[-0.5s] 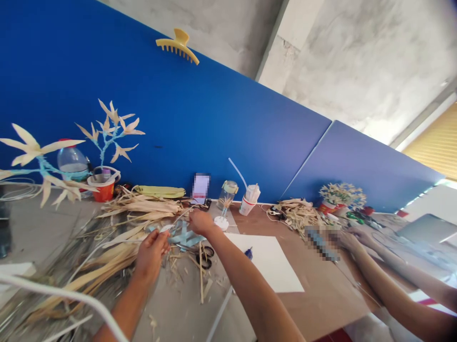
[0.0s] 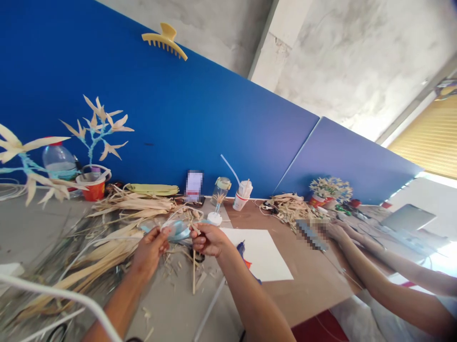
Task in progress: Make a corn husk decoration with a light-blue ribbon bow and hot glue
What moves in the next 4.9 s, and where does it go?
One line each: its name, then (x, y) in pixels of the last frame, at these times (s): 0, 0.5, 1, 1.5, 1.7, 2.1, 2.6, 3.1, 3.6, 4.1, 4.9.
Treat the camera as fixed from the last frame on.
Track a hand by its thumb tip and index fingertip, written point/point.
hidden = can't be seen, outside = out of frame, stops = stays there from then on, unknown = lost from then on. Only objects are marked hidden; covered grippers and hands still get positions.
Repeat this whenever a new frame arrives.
light-blue ribbon: (176, 231) (182, 227) (184, 227) (185, 225) (186, 226) (187, 226) (187, 225) (184, 228) (177, 230) (196, 228) (182, 259)
thin white wire stem: (114, 237) (108, 239) (116, 236) (120, 235) (120, 235) (121, 235) (119, 236) (114, 236) (105, 237) (105, 239) (122, 237)
small corn husk petal: (194, 229) (174, 239) (180, 241) (180, 242) (180, 240) (182, 241) (181, 241) (177, 246) hidden hidden hidden
left hand: (172, 229)/(168, 234) (181, 235)/(176, 238) (185, 239)/(178, 242) (181, 235)/(177, 244) (185, 239)/(178, 245) (182, 237)/(176, 244) (179, 234)/(174, 241) (169, 226)/(165, 232) (161, 224)/(158, 229) (164, 225)/(155, 232) (181, 234)/(182, 236)
right hand: (190, 227)/(191, 233) (175, 241)/(176, 246) (178, 241)/(184, 246) (181, 237)/(183, 246) (180, 237)/(182, 249) (185, 238)/(184, 246) (185, 236)/(185, 244) (187, 250)/(182, 257) (199, 227)/(193, 221) (166, 228)/(170, 228) (190, 222)/(192, 229)

